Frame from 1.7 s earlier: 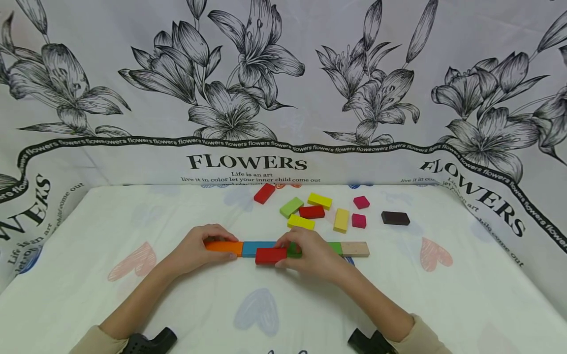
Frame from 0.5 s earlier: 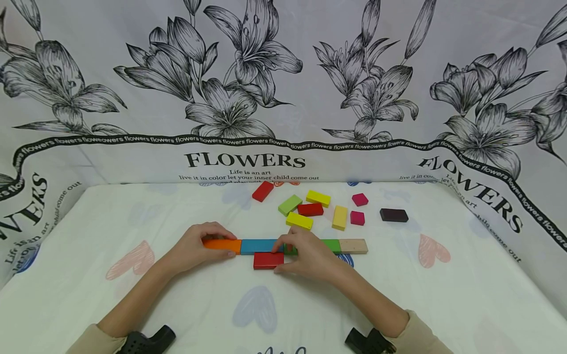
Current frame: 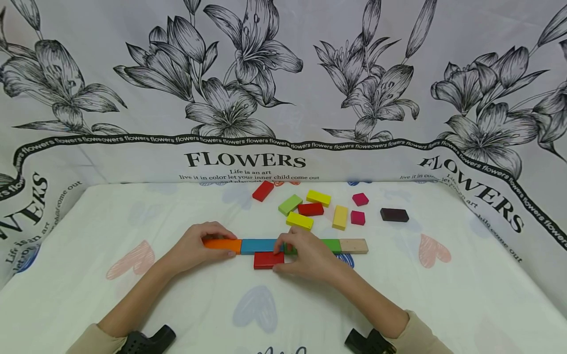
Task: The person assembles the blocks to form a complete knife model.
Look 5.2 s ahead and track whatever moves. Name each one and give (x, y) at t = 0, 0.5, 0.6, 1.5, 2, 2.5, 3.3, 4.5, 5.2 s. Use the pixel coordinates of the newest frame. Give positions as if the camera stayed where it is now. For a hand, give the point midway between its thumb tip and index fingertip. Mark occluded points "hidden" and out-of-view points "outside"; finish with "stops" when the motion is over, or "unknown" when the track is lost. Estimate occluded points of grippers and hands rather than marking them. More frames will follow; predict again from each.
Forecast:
bright yellow rectangular block: (300, 220) (300, 220) (300, 220) (300, 220) (300, 220) (300, 220) (300, 221) (284, 237) (272, 263)
left hand: (228, 247) (228, 247) (228, 247) (245, 252) (249, 254) (238, 247) stops
right hand: (268, 264) (265, 262) (262, 262) (266, 257) (267, 257) (282, 233) (296, 223) (281, 241) (269, 265)

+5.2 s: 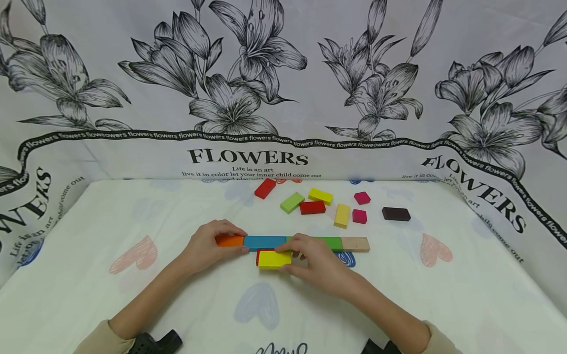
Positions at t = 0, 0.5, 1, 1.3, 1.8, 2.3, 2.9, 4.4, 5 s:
bright yellow rectangular block: (275, 260) (271, 271) stops
right hand: (271, 262) (267, 273) (268, 275) (268, 277) (268, 277) (268, 277) (270, 270) (375, 198) (391, 202)

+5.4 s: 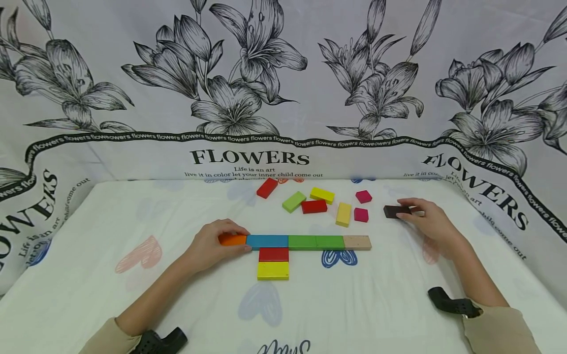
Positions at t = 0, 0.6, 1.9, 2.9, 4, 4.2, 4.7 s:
dark brown rectangular block: (397, 211) (396, 211) (350, 213) (314, 240) (276, 279) (274, 281) (272, 286)
right hand: (393, 208) (391, 210) (345, 215) (307, 242) (269, 285) (266, 287) (264, 292)

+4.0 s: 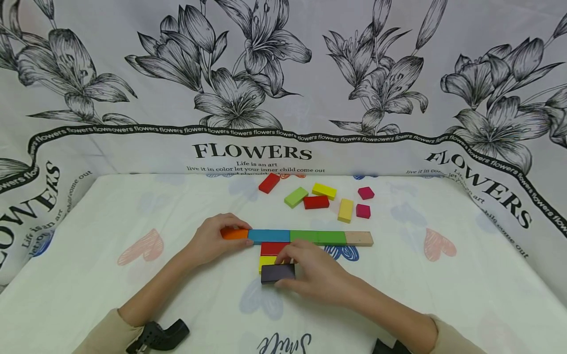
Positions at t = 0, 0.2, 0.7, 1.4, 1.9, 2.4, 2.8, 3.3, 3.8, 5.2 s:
left hand: (244, 238) (244, 237) (244, 237) (245, 237) (245, 237) (244, 237) (245, 237) (243, 235) (240, 224) (277, 267)
right hand: (271, 279) (268, 281) (266, 286) (266, 288) (265, 288) (265, 285) (266, 283) (273, 271) (295, 244) (338, 204)

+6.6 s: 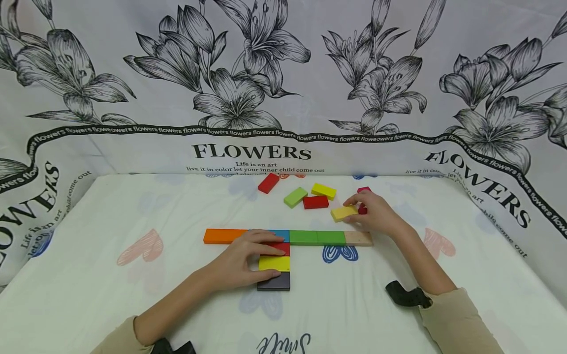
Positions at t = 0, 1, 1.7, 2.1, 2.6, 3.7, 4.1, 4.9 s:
pale yellow rectangular block: (344, 212) (337, 209) (319, 224) (312, 238) (307, 244) (304, 250) stops
right hand: (339, 214) (331, 211) (313, 227) (304, 241) (300, 247) (296, 254) stops

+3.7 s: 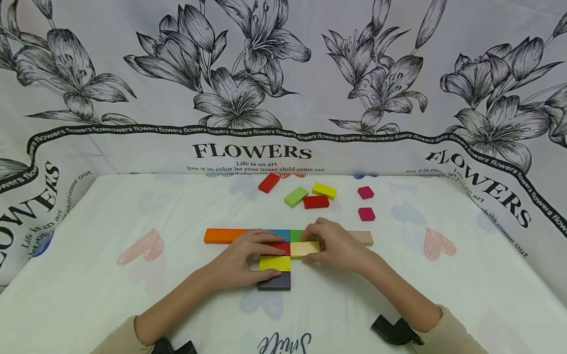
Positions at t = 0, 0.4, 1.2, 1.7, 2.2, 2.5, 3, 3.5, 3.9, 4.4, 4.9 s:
right hand: (297, 254) (297, 254) (297, 252) (301, 246) (306, 230) (310, 213) (310, 195) (304, 198) (304, 201) stops

